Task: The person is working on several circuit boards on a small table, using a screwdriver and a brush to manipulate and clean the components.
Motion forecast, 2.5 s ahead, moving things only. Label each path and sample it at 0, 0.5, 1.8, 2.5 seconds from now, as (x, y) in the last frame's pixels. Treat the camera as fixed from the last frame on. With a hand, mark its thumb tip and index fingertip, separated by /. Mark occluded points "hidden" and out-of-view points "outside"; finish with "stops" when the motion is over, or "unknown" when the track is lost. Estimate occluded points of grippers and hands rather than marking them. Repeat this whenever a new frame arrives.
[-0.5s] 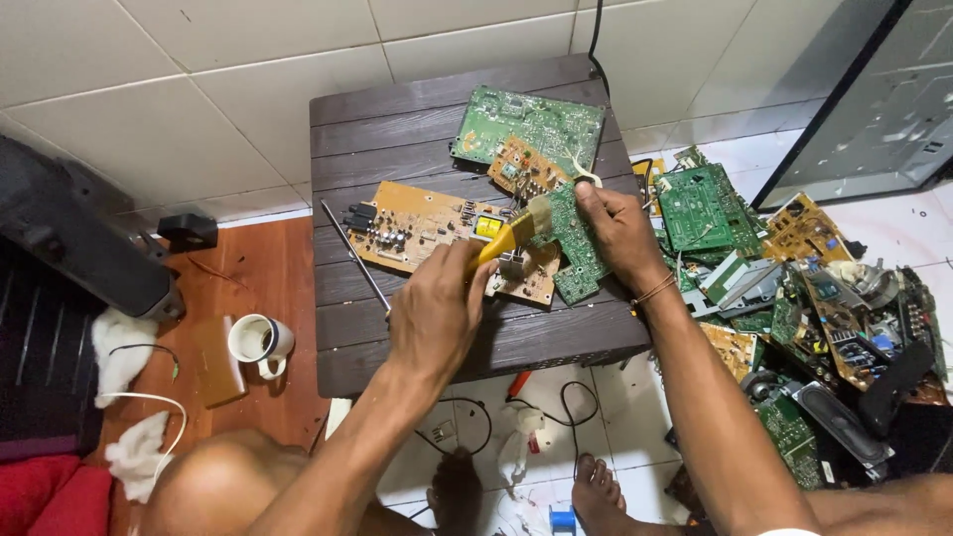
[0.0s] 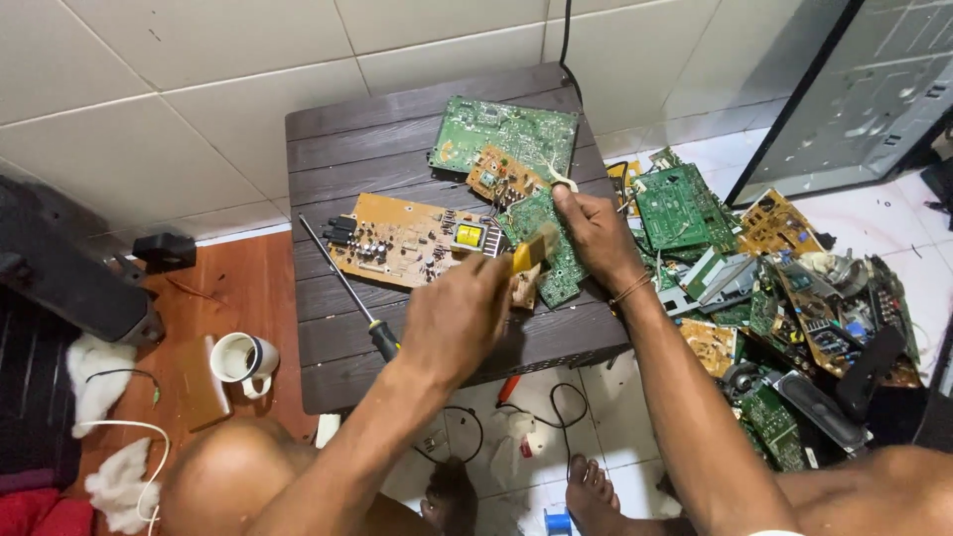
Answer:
yellow-handled brush: (529, 255) (522, 243) (533, 294) (530, 274)
left hand: (503, 281)/(508, 267) (495, 279)/(500, 256) (508, 323)/(510, 301) (508, 302)/(506, 283)
right hand: (561, 192)/(574, 235) (565, 194)/(563, 232) (582, 184)/(551, 213) (581, 185)/(553, 214)

